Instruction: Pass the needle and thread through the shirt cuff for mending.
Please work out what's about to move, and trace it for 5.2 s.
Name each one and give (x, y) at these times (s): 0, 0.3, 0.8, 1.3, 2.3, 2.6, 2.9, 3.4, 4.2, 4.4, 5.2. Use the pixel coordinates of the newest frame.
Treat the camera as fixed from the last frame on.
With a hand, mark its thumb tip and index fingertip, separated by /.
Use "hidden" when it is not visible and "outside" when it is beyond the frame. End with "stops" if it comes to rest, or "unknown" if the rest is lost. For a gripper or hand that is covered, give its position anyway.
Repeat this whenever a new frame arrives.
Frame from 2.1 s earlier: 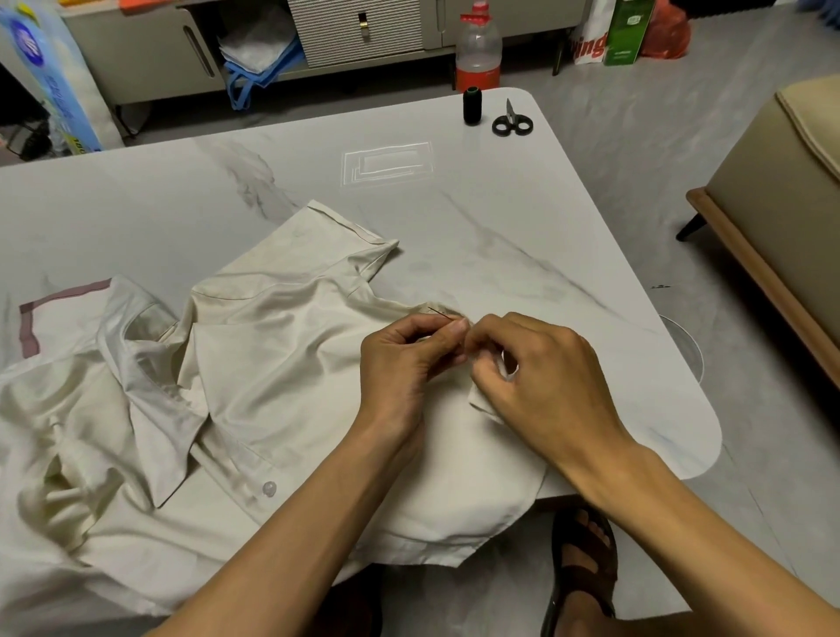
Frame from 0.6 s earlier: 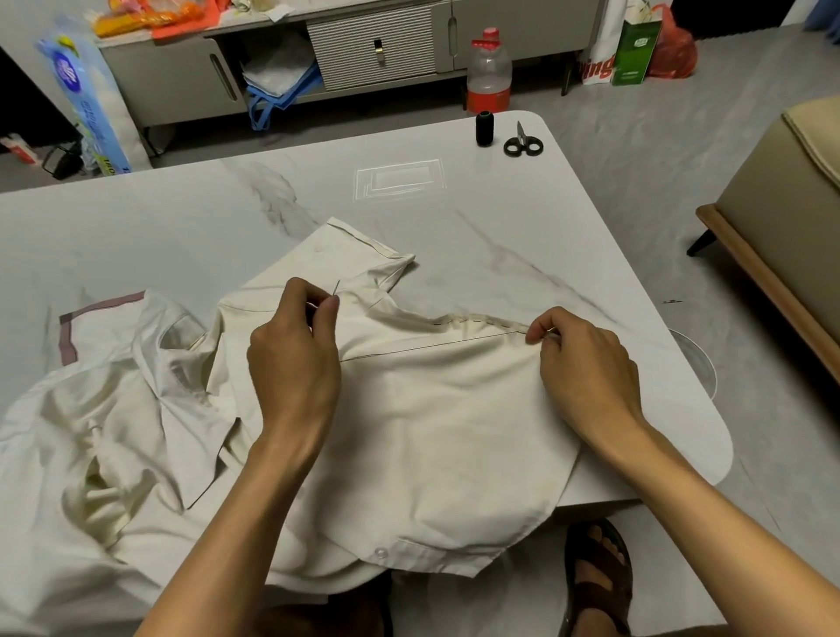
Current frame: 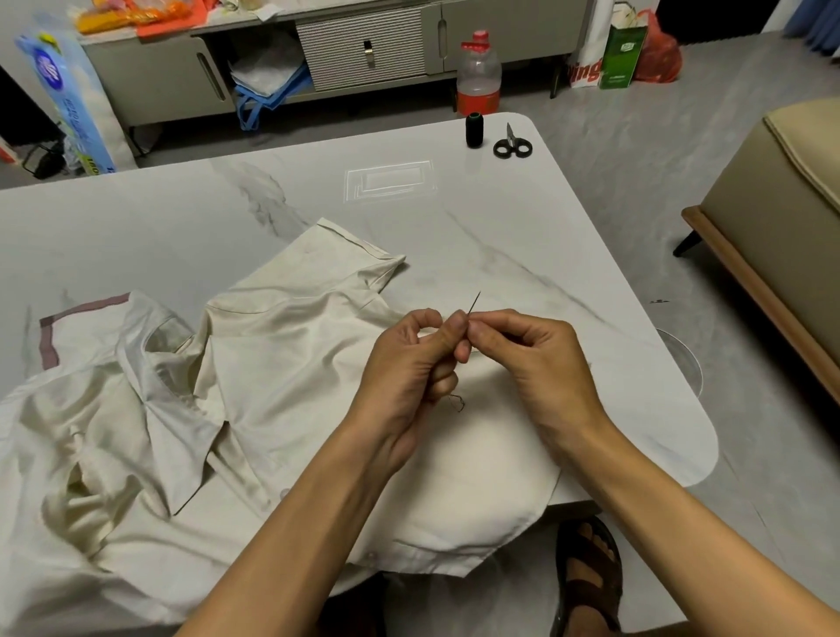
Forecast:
cream white shirt: (302, 420) (302, 420) (302, 420) (324, 414) (316, 404) (316, 403) (316, 400) (322, 402) (313, 405) (313, 406) (301, 412)
sewing needle with black thread: (471, 307) (490, 307) (581, 298) (537, 335) (488, 354) (489, 354) (490, 352) (497, 343) (487, 343) (492, 344) (489, 334)
left hand: (464, 314)/(449, 322) (483, 316)/(472, 328) (503, 379)/(503, 381) (490, 330)/(488, 323) (465, 334)/(463, 355) (464, 334)/(463, 355) (470, 332)/(466, 352) (482, 336)/(474, 340) (478, 333)/(472, 335) (484, 335)/(477, 339) (477, 335)/(466, 336)
right hand: (470, 326)/(456, 327) (485, 320)/(469, 332) (573, 315)/(564, 317) (540, 346)/(530, 352) (506, 362)/(494, 374) (506, 364)/(495, 375) (508, 361)/(495, 371) (510, 350)/(498, 366) (504, 357)/(497, 344) (509, 352)/(519, 342) (488, 345)/(480, 350)

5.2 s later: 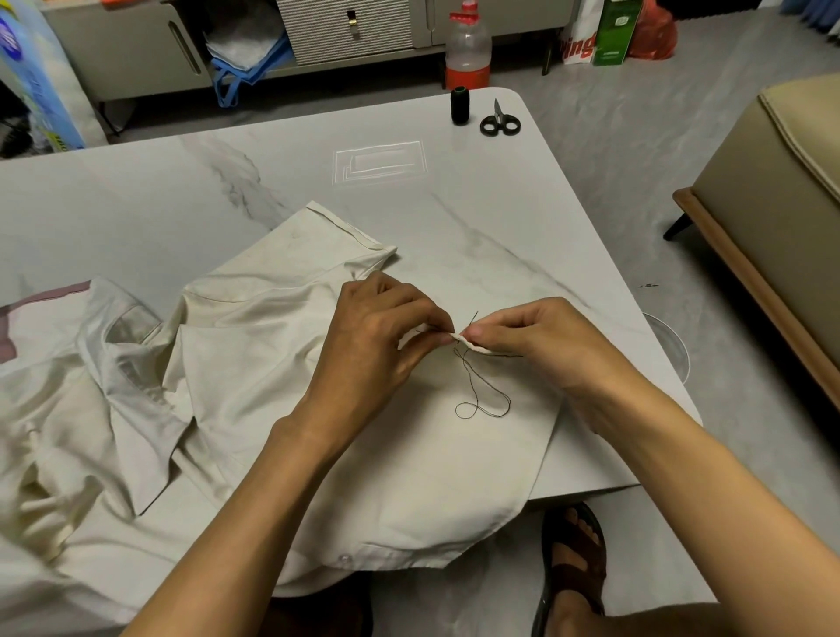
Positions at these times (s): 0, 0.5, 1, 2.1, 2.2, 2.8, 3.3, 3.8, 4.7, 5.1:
cream white shirt: (269, 407) (266, 408) (263, 413) (254, 422) (254, 421) (242, 412) stops
sewing needle with black thread: (470, 323) (536, 275) (539, 242) (501, 292) (480, 301) (408, 368) (403, 369) (406, 367) (410, 366) (417, 359)
left hand: (456, 325)/(446, 325) (439, 327)/(434, 330) (406, 351)/(417, 346) (387, 377)/(400, 363) (392, 378)/(400, 361) (392, 385)/(395, 350) (396, 387)/(400, 349) (398, 386)/(399, 344) (413, 395)/(421, 353) (411, 384)/(413, 337)
right hand: (468, 334)/(460, 340) (521, 276)/(513, 282) (524, 262)/(511, 264) (504, 315)/(486, 326) (485, 326)/(466, 338) (420, 365)/(395, 368) (419, 366)/(391, 365) (421, 364)/(395, 365) (422, 371)/(405, 381) (435, 346)/(425, 337)

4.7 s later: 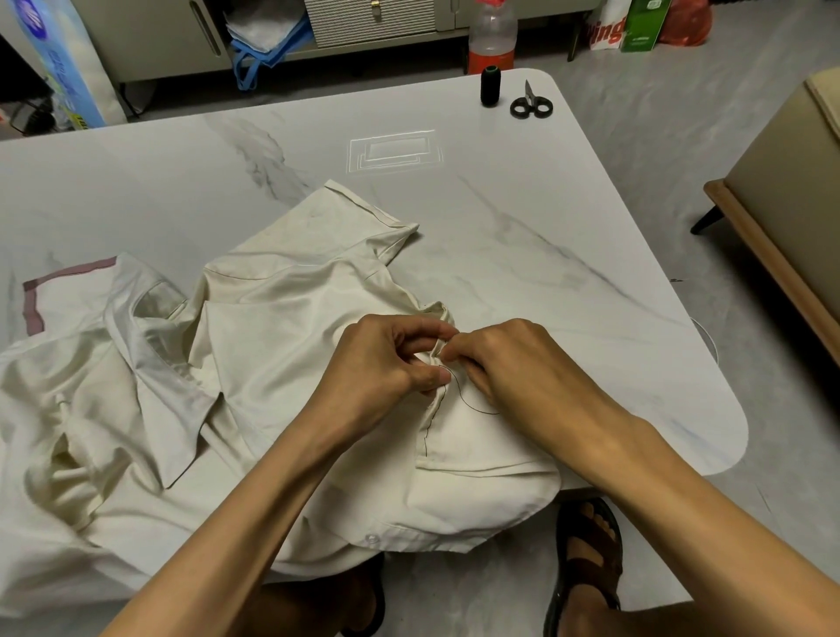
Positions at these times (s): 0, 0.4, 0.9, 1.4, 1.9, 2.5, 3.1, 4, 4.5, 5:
cream white shirt: (276, 387) (277, 389) (276, 389) (280, 390) (283, 388) (286, 391) (294, 392) (352, 405) (327, 406) (286, 397)
sewing needle with black thread: (441, 349) (450, 342) (442, 344) (460, 323) (462, 316) (458, 319) (455, 296) (341, 261) (357, 277) (450, 287)
left hand: (443, 380)/(452, 337) (441, 369)/(445, 321) (449, 372)/(465, 328) (445, 343)/(447, 324) (462, 314)/(462, 312) (466, 319)/(466, 320) (469, 309)/(471, 308) (322, 266)/(325, 278) (354, 288)/(358, 298) (445, 298)/(428, 303)
right hand: (453, 355)/(435, 365) (468, 329)/(460, 319) (452, 340)/(453, 332) (478, 319)/(490, 298) (478, 318)/(492, 303) (474, 320)/(488, 311) (497, 329)/(496, 310) (582, 328)/(540, 322) (579, 305)/(539, 292) (475, 299)/(463, 292)

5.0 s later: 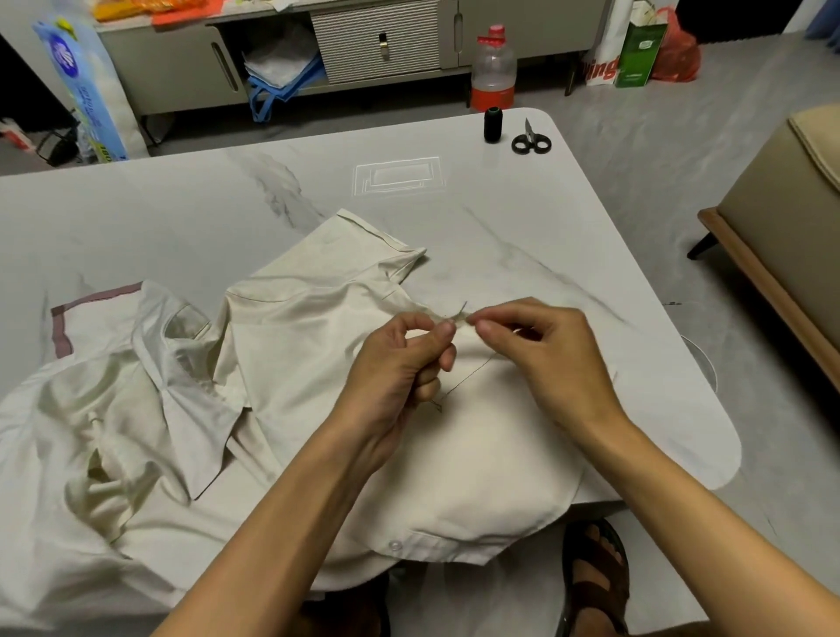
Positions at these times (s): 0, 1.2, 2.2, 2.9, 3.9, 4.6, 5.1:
cream white shirt: (308, 414) (334, 398) (323, 394) (325, 395) (330, 393) (327, 396) (324, 399)
sewing needle with black thread: (458, 314) (562, 304) (495, 348) (493, 347) (501, 339) (500, 338) (495, 317)
left hand: (454, 324)/(438, 328) (491, 317)/(496, 320) (473, 323)/(477, 344) (473, 324)/(477, 343) (490, 329)/(478, 337) (485, 331)/(485, 332) (486, 327)/(481, 327)
right hand: (481, 325)/(470, 318) (563, 319)/(553, 323) (511, 355)/(495, 361) (508, 353)/(494, 360) (509, 338)/(501, 358) (519, 347)/(526, 340) (528, 311)/(527, 314)

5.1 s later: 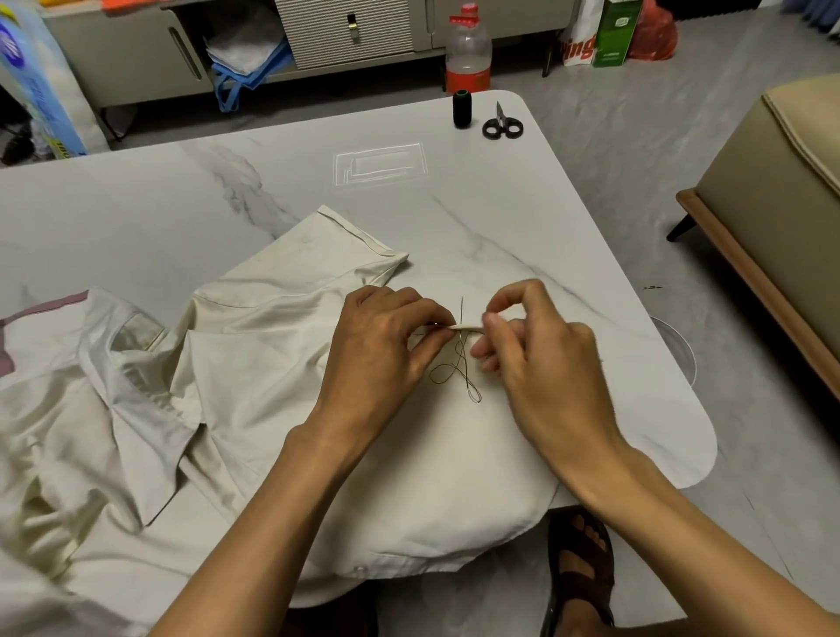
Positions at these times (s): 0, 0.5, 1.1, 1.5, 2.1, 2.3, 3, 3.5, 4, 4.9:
cream white shirt: (278, 412) (276, 415) (275, 417) (271, 421) (239, 436) (237, 433) (246, 441) (231, 435) (213, 428) (217, 424)
sewing needle with black thread: (462, 315) (471, 336) (528, 279) (531, 240) (540, 269) (542, 265) (488, 285) (440, 329) (391, 384) (382, 388)
left hand: (452, 327)/(448, 326) (460, 334)/(451, 331) (455, 336)/(446, 335) (435, 356)/(432, 355) (332, 387)/(363, 382) (336, 384)/(367, 376) (380, 409)/(380, 388) (381, 398)/(381, 372) (378, 405)/(377, 358) (386, 410)/(385, 358)
right hand: (494, 309)/(493, 312) (473, 338)/(468, 342) (519, 285)/(510, 289) (520, 271)/(505, 271) (546, 302)/(530, 302) (551, 309)/(531, 306) (497, 336)/(474, 338) (464, 361)/(435, 357) (405, 385)/(373, 377) (406, 389)/(370, 381)

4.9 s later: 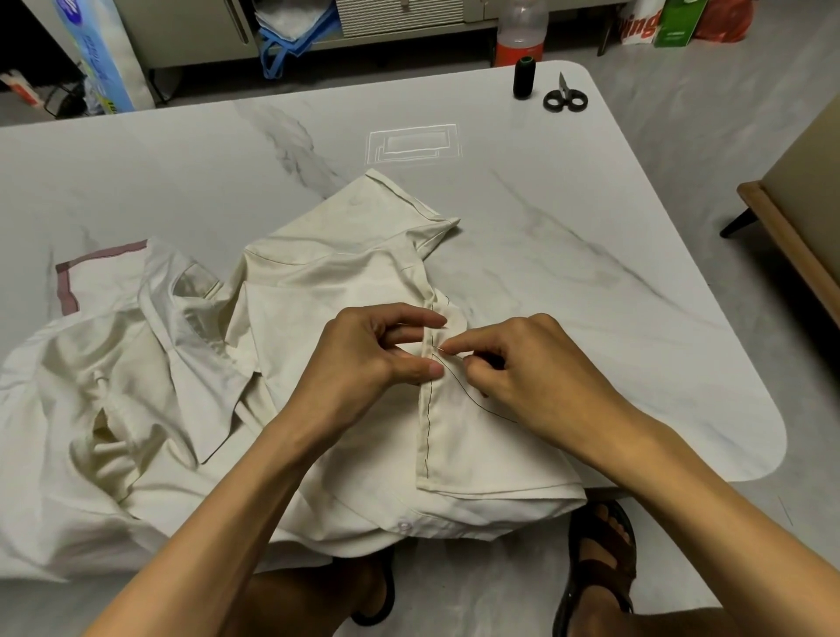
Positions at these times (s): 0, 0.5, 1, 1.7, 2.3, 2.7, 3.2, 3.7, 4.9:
cream white shirt: (278, 372) (281, 373) (284, 372) (287, 373) (306, 373) (311, 374) (318, 372) (319, 372) (328, 377)
sewing needle with black thread: (440, 352) (442, 353) (445, 352) (462, 342) (480, 316) (486, 306) (467, 301) (490, 310) (427, 233)
left hand: (442, 374)/(444, 322) (445, 380)/(447, 325) (454, 387)/(461, 332) (463, 383)/(472, 326) (460, 333)/(462, 314) (489, 308)/(487, 301) (487, 304)/(489, 304) (496, 314)/(498, 314) (426, 257)/(431, 273)
right hand: (465, 354)/(428, 344) (473, 354)/(432, 348) (465, 358)/(438, 360) (476, 341)/(472, 324) (500, 312)/(515, 296) (502, 311)/(520, 290) (509, 311)/(524, 298) (504, 313)/(512, 305) (592, 334)/(554, 315)

